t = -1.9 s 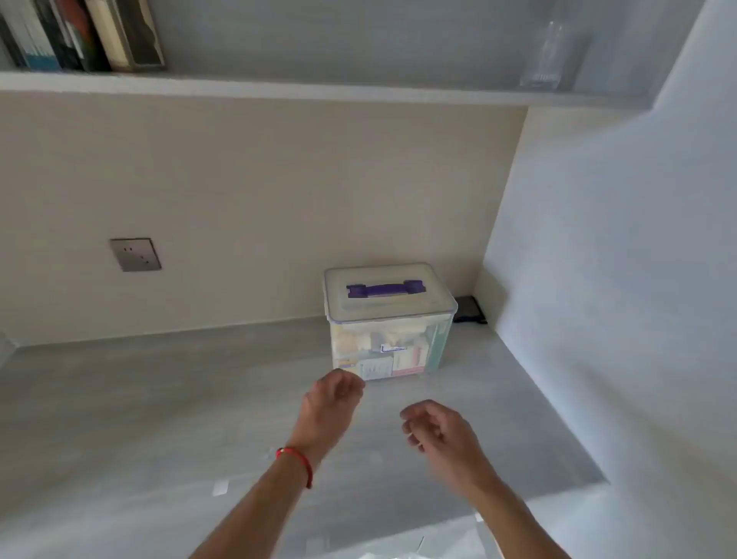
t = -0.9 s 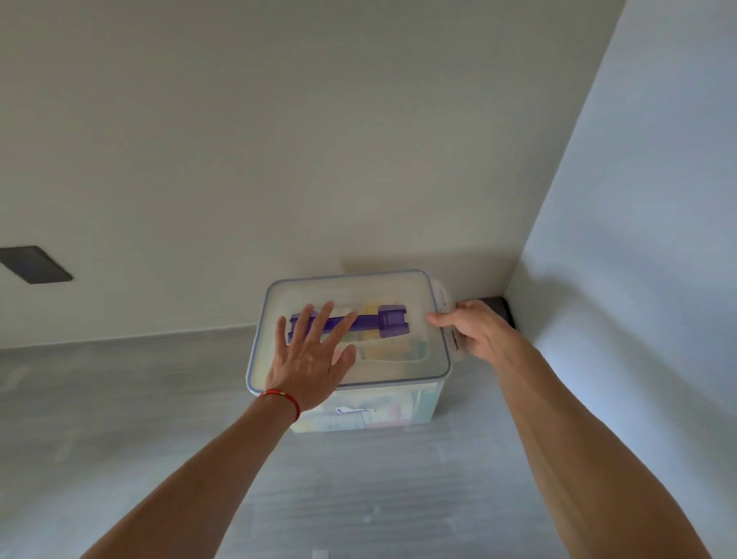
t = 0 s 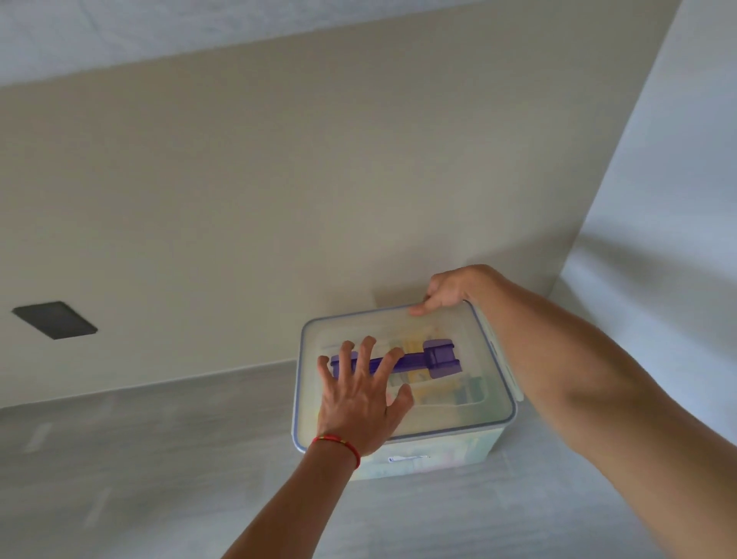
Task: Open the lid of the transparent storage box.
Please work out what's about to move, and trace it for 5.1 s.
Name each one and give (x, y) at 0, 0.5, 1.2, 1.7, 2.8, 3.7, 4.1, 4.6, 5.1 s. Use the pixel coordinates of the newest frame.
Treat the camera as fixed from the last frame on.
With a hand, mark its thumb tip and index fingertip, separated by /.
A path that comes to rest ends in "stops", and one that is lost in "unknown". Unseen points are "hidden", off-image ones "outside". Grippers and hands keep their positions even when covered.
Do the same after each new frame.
left hand: (404, 386)/(394, 356) (407, 387)/(396, 358) (407, 386)/(397, 354) (406, 384)/(395, 354) (331, 355)/(312, 380) (356, 471)/(365, 404) (344, 445)/(356, 401) (379, 470)/(372, 402) (298, 391)/(290, 372)
right hand: (405, 311)/(432, 305) (410, 315)/(426, 307) (392, 308)/(408, 310) (395, 278)/(414, 299) (397, 385)/(392, 349) (465, 432)/(435, 400) (465, 427)/(432, 387) (453, 454)/(444, 401) (497, 377)/(510, 342)

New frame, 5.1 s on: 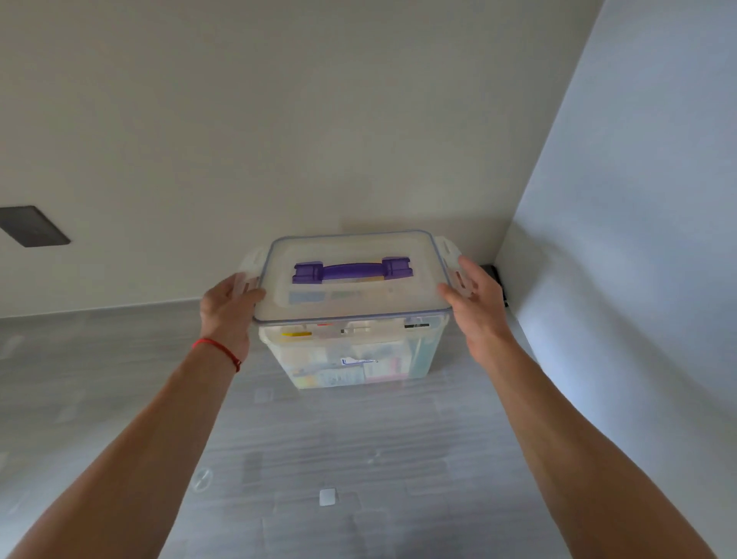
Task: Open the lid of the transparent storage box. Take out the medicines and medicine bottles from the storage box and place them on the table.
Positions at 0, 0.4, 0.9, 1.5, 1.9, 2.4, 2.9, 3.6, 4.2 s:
clear lid with purple handle: (352, 275) (456, 302) (528, 422) (518, 437) (498, 438) stops
yellow medicine box: hidden hidden (386, 287) (386, 287) (386, 287) (378, 276) (338, 338) (305, 413) (300, 414)
white pill bottle: hidden hidden (380, 323) (380, 323) (380, 323) (380, 323) (380, 323) (380, 323) (373, 308)
left hand: (265, 295)/(258, 279) (381, 255)/(373, 216) (483, 333)/(483, 314) (464, 388)/(487, 382) (312, 322)/(314, 313) (317, 323)/(315, 316) (268, 338)/(271, 327) (274, 429)/(269, 405) (253, 399)/(263, 374)
right hand: (438, 290)/(453, 265) (532, 390)/(524, 381) (536, 543)/(537, 552) (545, 515)/(555, 551) (424, 324)/(422, 318) (363, 309)/(390, 278) (357, 379)/(348, 313) (383, 320)/(373, 312) (359, 310)/(361, 295)

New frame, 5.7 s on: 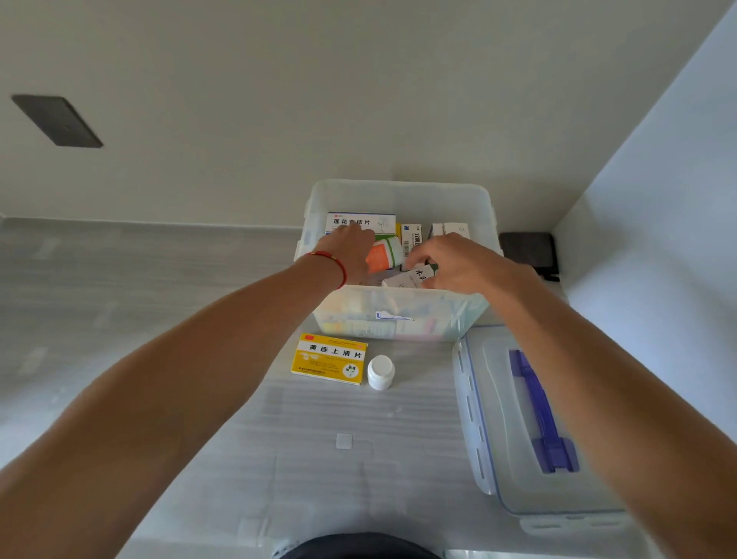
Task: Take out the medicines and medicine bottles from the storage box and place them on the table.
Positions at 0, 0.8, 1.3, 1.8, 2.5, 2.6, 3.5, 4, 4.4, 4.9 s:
white pill bottle: (380, 372) (380, 373) (380, 352) stops
orange-labelled pill bottle: (382, 255) (412, 350) stops
white and green medicine box: (412, 277) (420, 280) (420, 280) (420, 280) (419, 240) (419, 266) (386, 383) (396, 385) stops
small yellow bottle: (330, 271) (330, 271) (330, 271) (330, 271) (330, 271) (330, 271) (330, 271) (360, 261) (394, 249) (433, 357)
left hand: (369, 264)/(364, 244) (386, 374)/(379, 341) (381, 363)/(371, 335) (352, 287)/(358, 264) (362, 271)/(355, 254) (358, 275)/(360, 269) (322, 314)/(328, 311) (317, 255)/(299, 232) (319, 253)/(298, 230) (312, 270)/(302, 232)
right hand: (426, 284)/(407, 266) (402, 369)/(414, 322) (405, 361)/(421, 338) (435, 263)/(421, 245) (420, 264)/(403, 218) (421, 289)/(405, 236) (378, 379)/(388, 381) (337, 274)/(336, 266) (386, 257)/(389, 239) (427, 365)/(437, 350)

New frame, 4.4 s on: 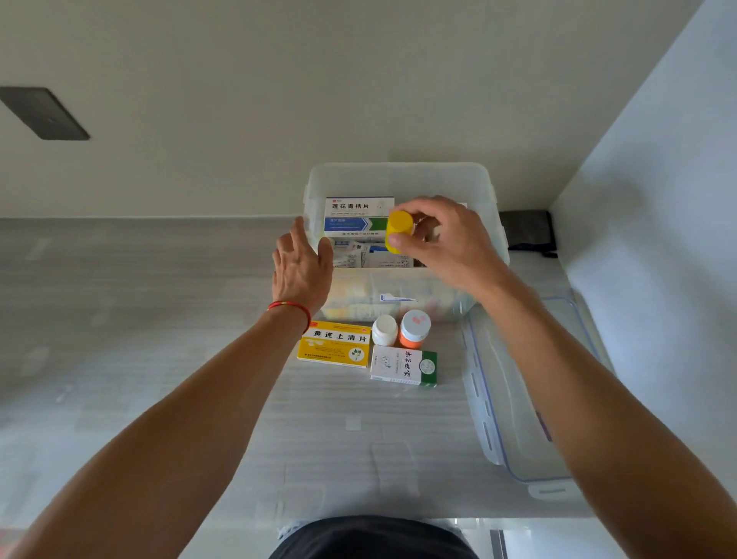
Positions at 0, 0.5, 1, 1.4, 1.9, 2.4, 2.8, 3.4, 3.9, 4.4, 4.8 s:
small yellow bottle: (400, 229) (439, 338) stops
small white bottle: hidden (327, 252) (327, 252) (331, 256) (403, 246) (455, 351) (451, 360) stops
white, blue and green medicine box: (358, 217) (358, 217) (358, 217) (358, 217) (358, 217) (358, 217) (358, 217) (358, 219) (367, 199) (323, 380) (321, 391)
left hand: (323, 238)/(300, 215) (316, 256)/(304, 217) (310, 265)/(304, 217) (318, 256)/(303, 216) (310, 262)/(305, 216) (310, 264)/(307, 219) (312, 262)/(308, 216) (311, 261)/(302, 212) (317, 255)/(307, 215) (297, 374)/(285, 351) (297, 368)/(289, 347)
right hand: (392, 238)/(394, 220) (434, 345)/(442, 331) (355, 233)/(352, 227) (335, 257)/(330, 253) (395, 259)/(402, 238) (450, 359)/(453, 348) (453, 342)/(452, 326) (362, 235)/(364, 205) (398, 210)/(382, 190) (355, 403)/(346, 384) (382, 361)/(368, 348)

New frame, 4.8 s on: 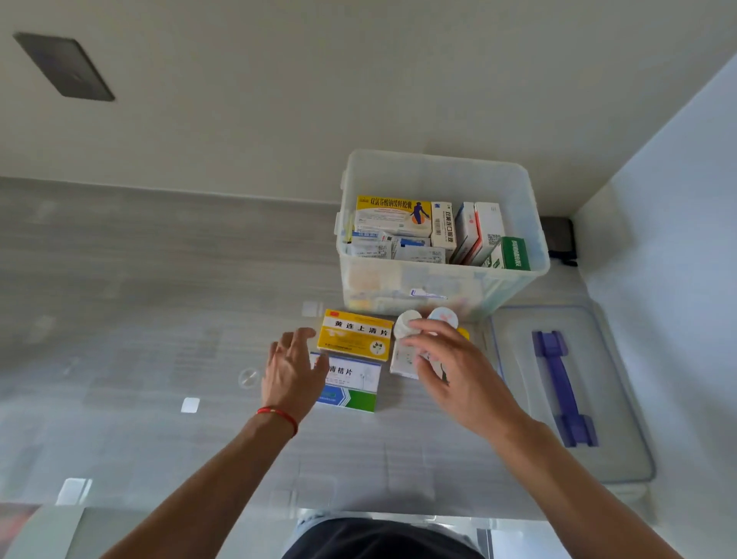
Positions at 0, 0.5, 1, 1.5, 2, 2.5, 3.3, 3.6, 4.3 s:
white medicine sachets: (419, 251) (418, 250) (420, 246) (464, 232) (502, 214) (452, 423) (429, 427) stops
tan bottle with white cap: hidden hidden hidden hidden (424, 257) (400, 399) (400, 393) stops
white medicine sachets: hidden hidden hidden (412, 249) (412, 249) (412, 249) (412, 249) (398, 253) (441, 195)
left hand: (321, 356)/(313, 334) (357, 240)/(383, 229) (369, 233)/(384, 219) (382, 264)/(392, 261) (420, 255)/(419, 225) (404, 415)/(405, 385) (357, 217)/(382, 204) (347, 230)/(378, 209) (358, 221)/(375, 190)
right hand: (419, 355)/(404, 341) (415, 250)/(408, 236) (420, 254)/(430, 240) (464, 236)/(469, 227) (509, 198)/(501, 205) (453, 413)/(453, 413) (420, 221)/(418, 217) (395, 243)/(408, 233) (449, 192)/(453, 170)

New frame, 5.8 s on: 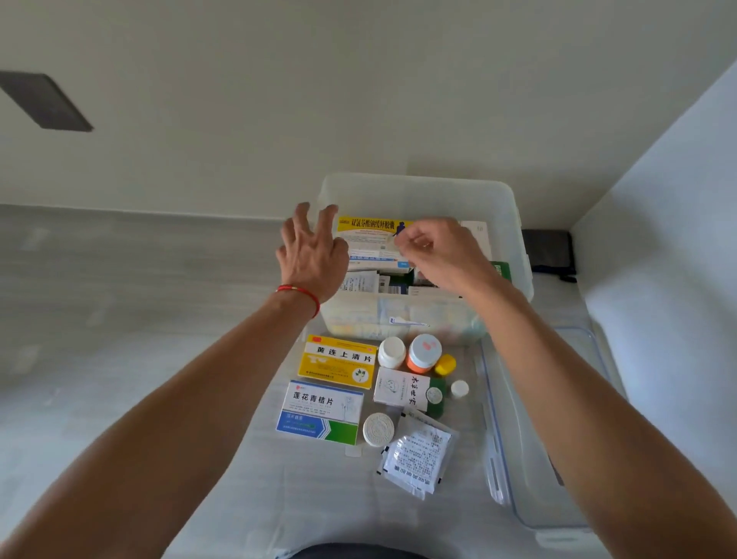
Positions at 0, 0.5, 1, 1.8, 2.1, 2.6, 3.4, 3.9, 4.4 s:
white and blue medicine sachet: (360, 282) (359, 277) (376, 232) (423, 442) (418, 444) stops
yellow and white medicine box with blue figure: (374, 243) (374, 243) (374, 243) (374, 243) (374, 243) (374, 243) (374, 244) (386, 219) (341, 333)
right hand: (402, 239)/(396, 243) (358, 280)/(369, 263) (380, 236)/(387, 211) (438, 445)/(451, 392) (427, 450)/(440, 400) (495, 313)/(492, 301) (387, 253)/(389, 220) (423, 229)/(414, 210) (386, 349)/(364, 307)

